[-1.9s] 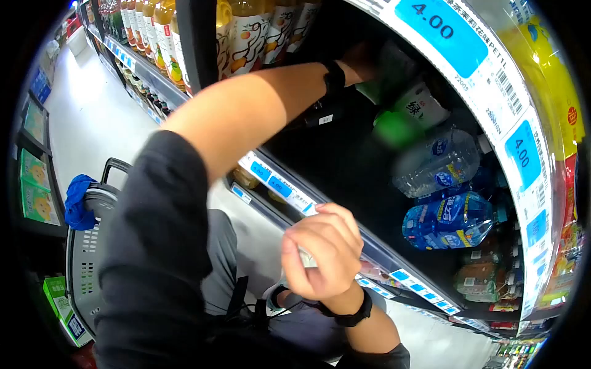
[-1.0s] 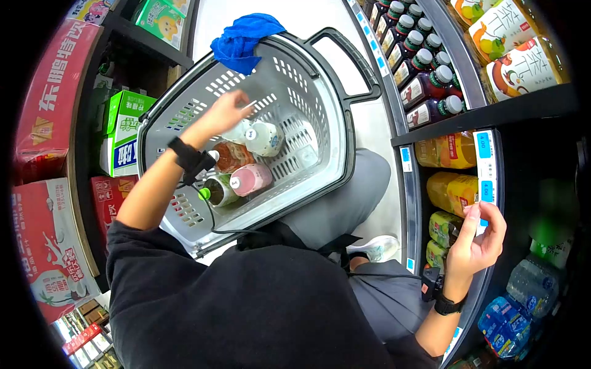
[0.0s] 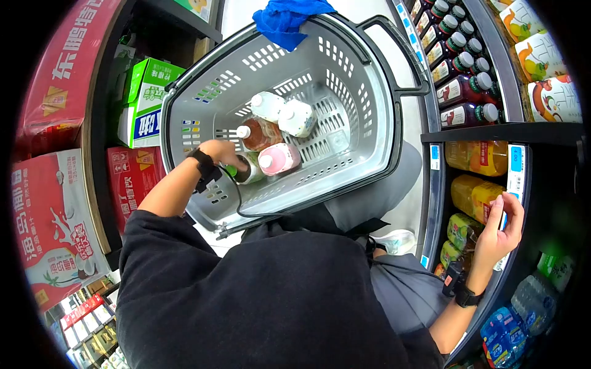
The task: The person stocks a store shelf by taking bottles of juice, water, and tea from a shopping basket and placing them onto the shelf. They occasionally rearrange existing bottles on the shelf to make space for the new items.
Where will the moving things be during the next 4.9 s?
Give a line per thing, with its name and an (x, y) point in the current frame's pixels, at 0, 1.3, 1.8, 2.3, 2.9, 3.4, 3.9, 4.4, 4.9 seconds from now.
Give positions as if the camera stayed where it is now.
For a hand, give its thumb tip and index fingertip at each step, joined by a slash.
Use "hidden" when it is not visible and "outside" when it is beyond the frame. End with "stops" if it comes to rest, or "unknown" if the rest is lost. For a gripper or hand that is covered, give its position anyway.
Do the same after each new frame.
green-capped tea bottle with green and white label: (246, 169) (426, 274) (485, 294) (548, 251) (555, 252) (556, 226) (568, 231) stops
left hand: (244, 170)/(226, 160) (212, 294)/(157, 262) unknown
right hand: (499, 199)/(503, 191) (439, 231)/(469, 178) (424, 304)/(468, 241) (535, 280)/(542, 254) (547, 274)/(554, 287) (528, 298)/(539, 300) (529, 275)/(538, 275) (537, 236)/(540, 233) (533, 218)/(539, 215)

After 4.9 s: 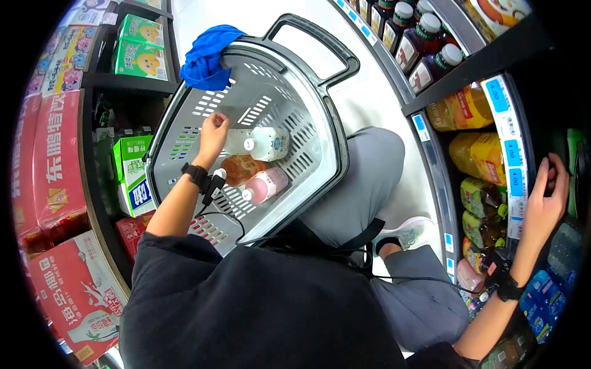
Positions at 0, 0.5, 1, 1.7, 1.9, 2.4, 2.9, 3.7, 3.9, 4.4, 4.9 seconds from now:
orange jasmine honey tea bottle: (241, 169) (241, 169) (238, 171) (128, 180) (194, 159) (525, 314) (560, 285) (568, 238) hidden hidden hidden
left hand: (228, 120)/(225, 118) (217, 144)/(218, 153) (227, 168)/(222, 180) (69, 186)/(74, 171) (47, 142)/(54, 136) unknown
right hand: (545, 160)/(551, 152) (546, 163)/(551, 149) (544, 158)/(549, 147) (547, 165)/(552, 157) (550, 170)/(553, 162) (553, 182)/(552, 177) (556, 181)/(555, 179) unknown

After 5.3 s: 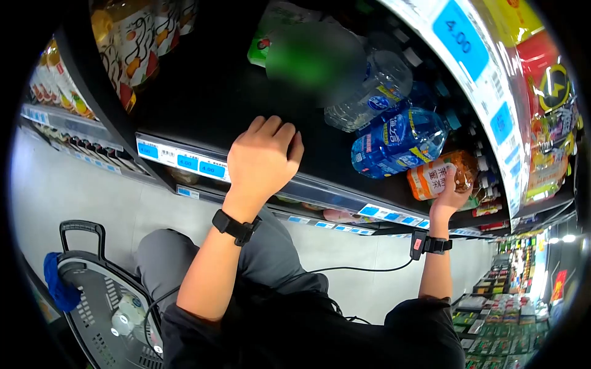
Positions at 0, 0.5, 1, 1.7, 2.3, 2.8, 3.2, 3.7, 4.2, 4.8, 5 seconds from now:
orange jasmine honey tea bottle: (443, 175) (445, 168) (441, 162) stops
clear water bottle with blue logo: (369, 92) (369, 92) (369, 92) (369, 92) (370, 114) (363, 114) (361, 110) (374, 106) (368, 100) stops
left hand: (294, 132)/(288, 137) (303, 130)/(296, 139) (303, 133)/(296, 145) (300, 136)/(295, 143) (393, 100)/(390, 71) (391, 111)/(387, 81) (365, 134)/(366, 74) (375, 106)/(379, 77) (374, 125)/(356, 80) (65, 329)/(63, 321) (98, 320)/(98, 320)
right hand: (453, 167)/(464, 167) (451, 163)/(464, 157) (454, 165)/(469, 151) (442, 152)/(463, 148) (408, 178)/(407, 185) (408, 176)/(407, 181) (407, 177)/(406, 181) (408, 178)/(407, 182) (406, 178)/(406, 181) (376, 204)/(375, 207) (322, 188)/(326, 180)

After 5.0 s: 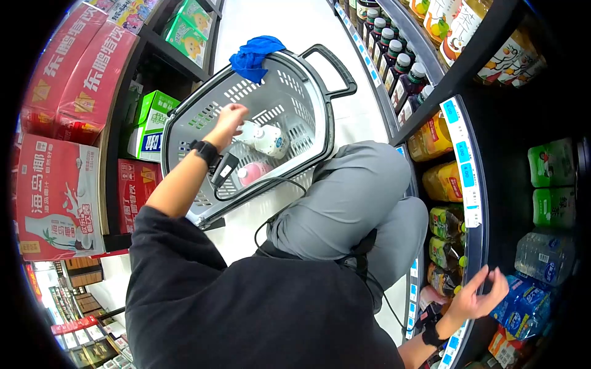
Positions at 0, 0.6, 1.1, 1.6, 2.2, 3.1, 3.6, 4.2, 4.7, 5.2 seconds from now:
white bottle with blue dots: (248, 132) (245, 134) (234, 120) (407, 117) (550, 231) (542, 157) (543, 127) (548, 119) (543, 130) (546, 116)
left hand: (248, 108)/(246, 108) (245, 126)/(234, 123) (215, 107)/(208, 111) outside (530, 209)/(550, 150) (536, 157)/(542, 117) (538, 127)/(552, 100) (543, 129)/(544, 87) (550, 123)/(547, 96) (549, 136)/(548, 130)
right hand: (487, 268)/(497, 267) (485, 240)/(493, 235) (490, 240)/(497, 237) (428, 218)/(464, 162) (479, 222)/(531, 209) (517, 251)/(528, 250) (494, 276)/(495, 277) (494, 276)/(494, 278) (492, 273)/(492, 275) (493, 270)/(493, 272)

